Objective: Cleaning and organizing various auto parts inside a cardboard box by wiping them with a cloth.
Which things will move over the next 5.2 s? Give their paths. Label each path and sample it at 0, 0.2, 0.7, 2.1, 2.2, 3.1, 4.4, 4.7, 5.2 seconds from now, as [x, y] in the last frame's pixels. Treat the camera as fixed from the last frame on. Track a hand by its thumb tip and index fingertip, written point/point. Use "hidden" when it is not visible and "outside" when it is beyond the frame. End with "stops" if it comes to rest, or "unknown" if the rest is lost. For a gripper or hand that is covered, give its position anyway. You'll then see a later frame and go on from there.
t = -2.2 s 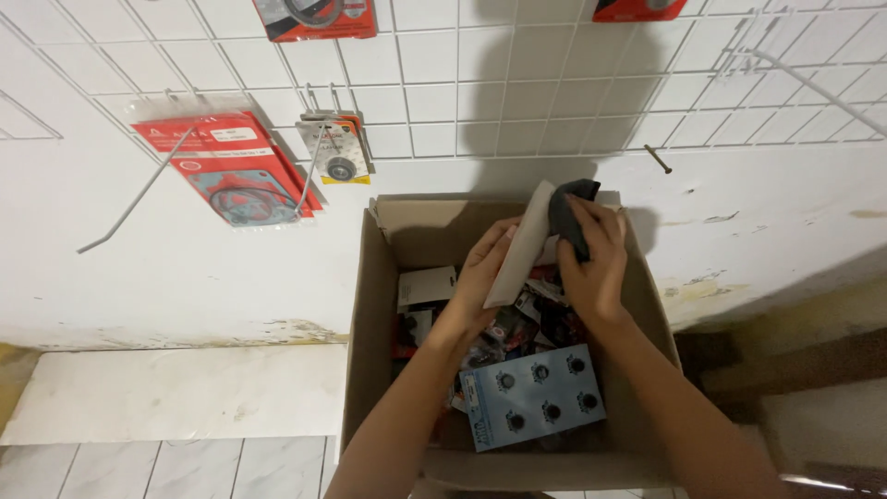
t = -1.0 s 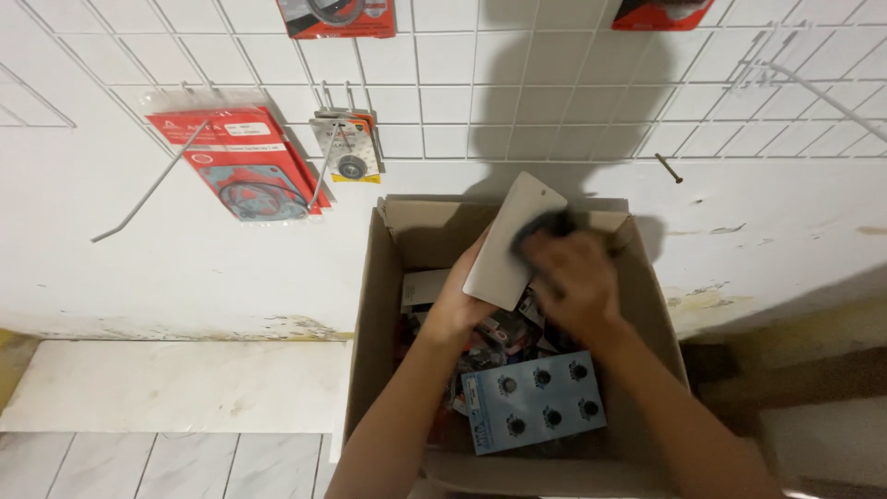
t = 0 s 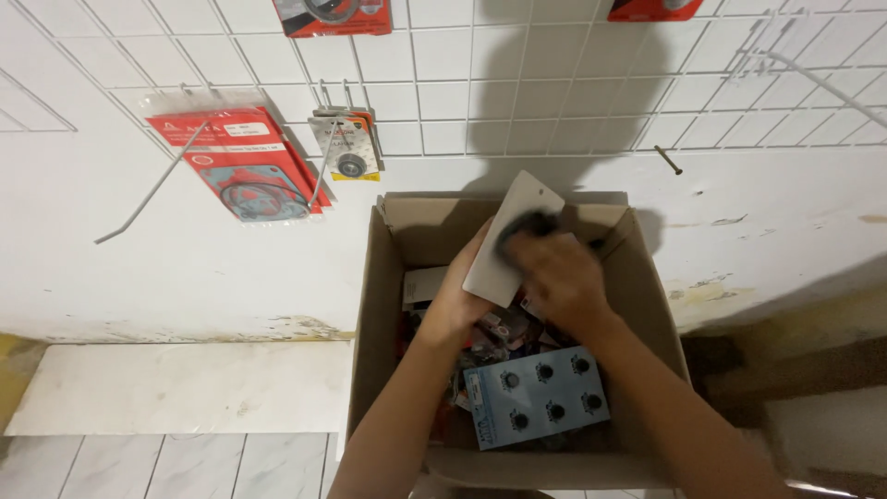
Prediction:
red and black auto part blister pack with white back: [510, 238] [504, 235] [498, 237] [513, 239] [508, 236] [497, 231] [539, 262] [532, 264] [521, 267]
dark gray cloth: [527, 233] [503, 270] [487, 283] [531, 235] [510, 262] [533, 236] [570, 223] [570, 214] [552, 223]
left hand: [483, 221]/[505, 221] [484, 215]/[508, 216] [489, 212]/[516, 217] [473, 220]/[497, 196] [453, 214]/[500, 202] [461, 215]/[501, 202] [532, 234]/[534, 219] [526, 215]/[538, 218] [500, 213]/[527, 226]
right hand: [524, 264]/[503, 252] [507, 288]/[496, 274] [499, 298]/[478, 287] [533, 265]/[516, 239] [521, 287]/[502, 265] [529, 263]/[517, 243] [565, 243]/[560, 206] [561, 242]/[551, 213] [542, 256]/[523, 240]

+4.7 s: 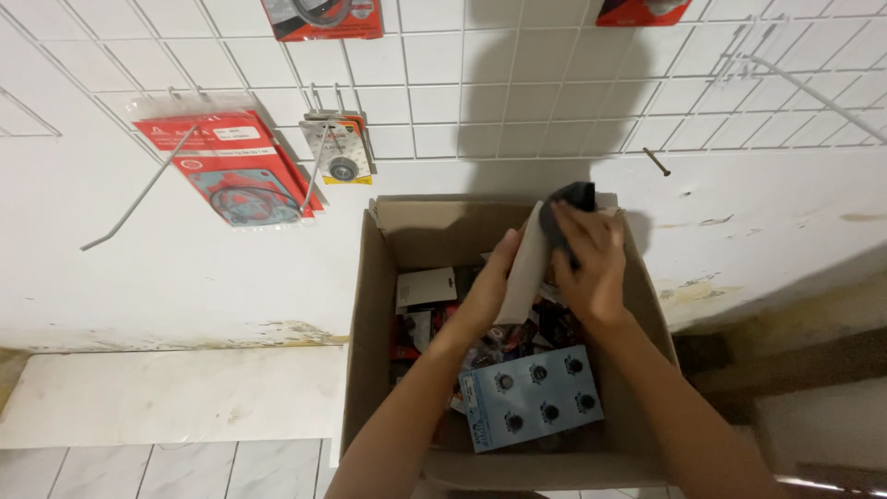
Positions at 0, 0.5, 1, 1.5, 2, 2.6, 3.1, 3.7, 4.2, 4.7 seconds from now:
red and black auto part blister pack with white back: [528, 263] [517, 267] [491, 240] [493, 232] [506, 228] [520, 250] [521, 261] [526, 260] [529, 257] [524, 264]
dark gray cloth: [565, 213] [548, 222] [495, 281] [514, 261] [565, 259] [543, 218] [536, 228] [550, 217] [581, 208] [538, 227]
left hand: [521, 215]/[533, 218] [495, 213]/[523, 225] [466, 184]/[464, 204] [468, 209]/[483, 187] [507, 227]/[502, 217] [480, 222]/[500, 222] [512, 211]/[517, 213] [516, 207]/[528, 207] [503, 221]/[516, 218] [512, 219]/[510, 217]
right hand: [557, 241]/[546, 213] [539, 255]/[519, 240] [510, 298]/[492, 285] [495, 276]/[506, 235] [546, 232]/[558, 220] [570, 236]/[533, 217] [564, 247]/[531, 221] [571, 242]/[544, 215] [585, 230]/[581, 198] [551, 245]/[535, 219]

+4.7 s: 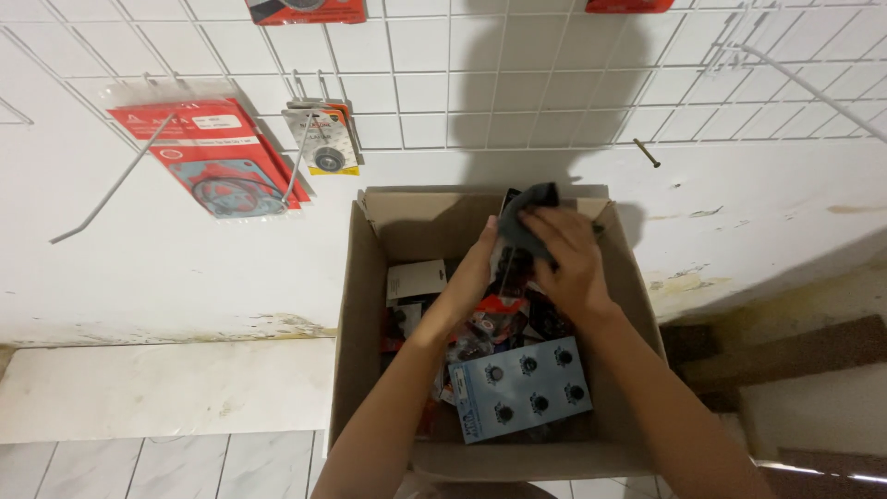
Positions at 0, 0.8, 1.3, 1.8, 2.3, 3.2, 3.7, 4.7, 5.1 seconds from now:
red and black auto part blister pack with white back: [511, 255] [505, 245] [501, 261] [500, 247] [466, 223] [495, 246] [493, 246] [502, 221] [492, 244]
dark gray cloth: [525, 218] [544, 200] [515, 222] [539, 205] [522, 253] [511, 216] [504, 224] [526, 230] [495, 229]
left hand: [499, 209]/[497, 207] [491, 195]/[497, 200] [494, 202]/[498, 211] [472, 192]/[481, 209] [474, 216]/[462, 217] [443, 197]/[470, 210] [468, 193]/[479, 209] [492, 226]/[496, 210] [469, 192]/[483, 204]
right hand: [538, 236]/[523, 210] [557, 234]/[529, 205] [545, 240]/[513, 211] [548, 231]/[527, 197] [533, 221]/[541, 201] [514, 232]/[519, 193] [536, 254]/[504, 209] [512, 245]/[538, 187] [527, 241]/[510, 202]

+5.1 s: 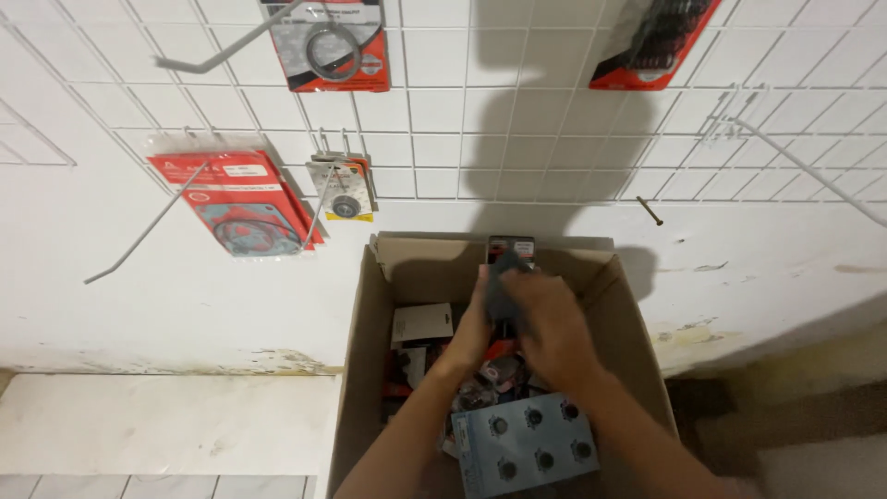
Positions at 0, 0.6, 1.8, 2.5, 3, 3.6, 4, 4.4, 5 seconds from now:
red and black auto part blister pack with white back: [502, 298] [515, 298] [502, 298] [496, 288] [496, 294] [469, 279] [497, 294] [479, 280] [510, 302]
dark gray cloth: [506, 286] [543, 267] [514, 307] [502, 308] [507, 304] [485, 339] [527, 303] [519, 312] [527, 301]
left hand: [482, 251]/[494, 258] [494, 254]/[508, 261] [486, 267]/[516, 282] [482, 262]/[513, 281] [480, 262]/[498, 278] [432, 249]/[483, 250] [480, 262]/[498, 269] [458, 237]/[494, 256] [491, 263]/[509, 273]
right hand: [536, 298]/[520, 261] [562, 293]/[540, 258] [520, 319]/[493, 312] [506, 323]/[481, 317] [511, 320]/[487, 314] [503, 342]/[469, 342] [555, 318]/[518, 293] [542, 317]/[517, 292] [543, 304]/[525, 273]

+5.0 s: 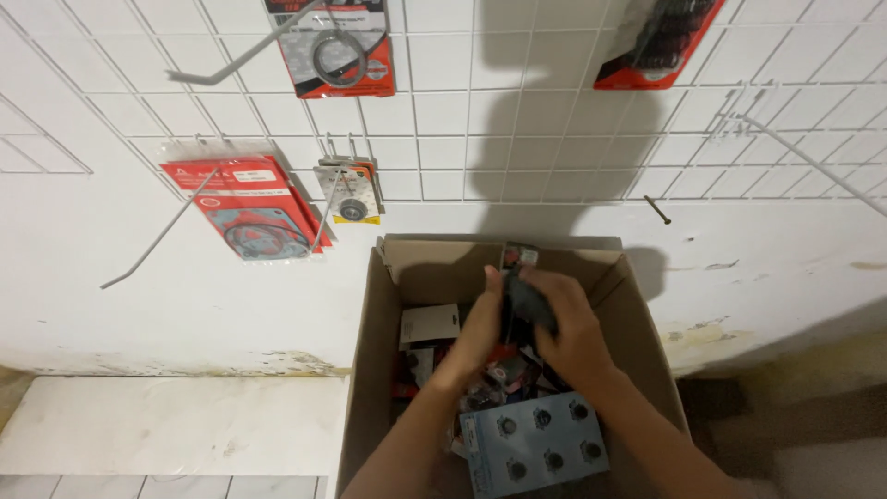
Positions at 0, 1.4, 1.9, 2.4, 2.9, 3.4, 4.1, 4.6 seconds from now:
red and black auto part blister pack with white back: [511, 302] [520, 309] [526, 319] [522, 297] [517, 309] [510, 300] [515, 309] [496, 293]
dark gray cloth: [528, 301] [524, 306] [547, 293] [521, 314] [528, 302] [551, 291] [566, 280] [536, 303]
left hand: [491, 264]/[511, 273] [506, 259]/[511, 267] [521, 258]/[528, 271] [505, 256]/[518, 269] [510, 255]/[521, 267] [489, 247]/[493, 270] [494, 277]/[498, 274] [458, 249]/[468, 261]
right hand: [545, 303]/[525, 273] [552, 314]/[513, 280] [560, 297]/[535, 267] [549, 329]/[515, 287] [546, 302]/[521, 275] [564, 304]/[538, 267] [576, 291]/[554, 256] [549, 316]/[526, 283]

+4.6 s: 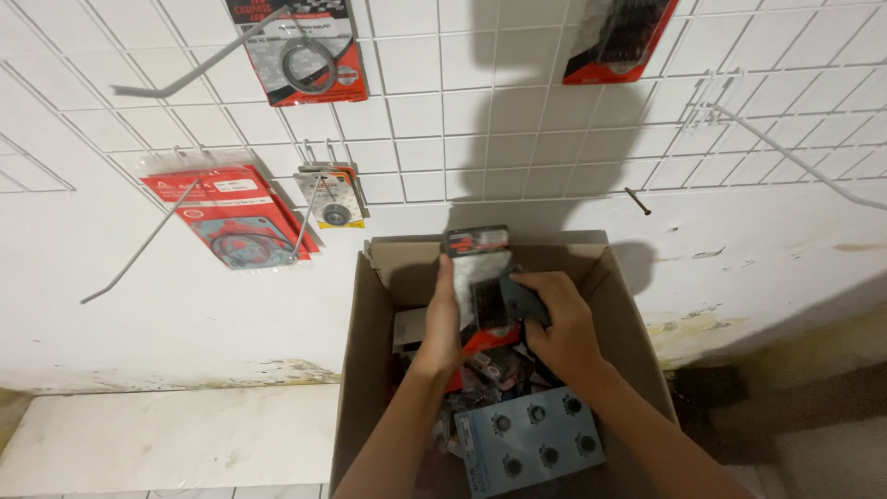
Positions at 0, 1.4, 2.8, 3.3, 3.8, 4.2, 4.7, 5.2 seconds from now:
red and black auto part blister pack with white back: [484, 288] [482, 280] [499, 296] [505, 301] [484, 286] [483, 270] [497, 272] [496, 281]
dark gray cloth: [523, 297] [504, 316] [540, 287] [521, 297] [525, 272] [508, 298] [478, 315] [479, 302]
left hand: [443, 246]/[455, 258] [460, 273]/[486, 255] [456, 267]/[489, 276] [490, 263]/[493, 254] [459, 256]/[456, 252] [477, 271]/[478, 256] [488, 285]/[494, 260] [476, 278]/[486, 260]
right hand: [537, 309]/[512, 277] [512, 317]/[495, 287] [554, 292]/[527, 266] [534, 293]/[515, 273] [504, 286]/[497, 286] [487, 312]/[500, 263] [491, 337]/[477, 299] [513, 321]/[477, 299]

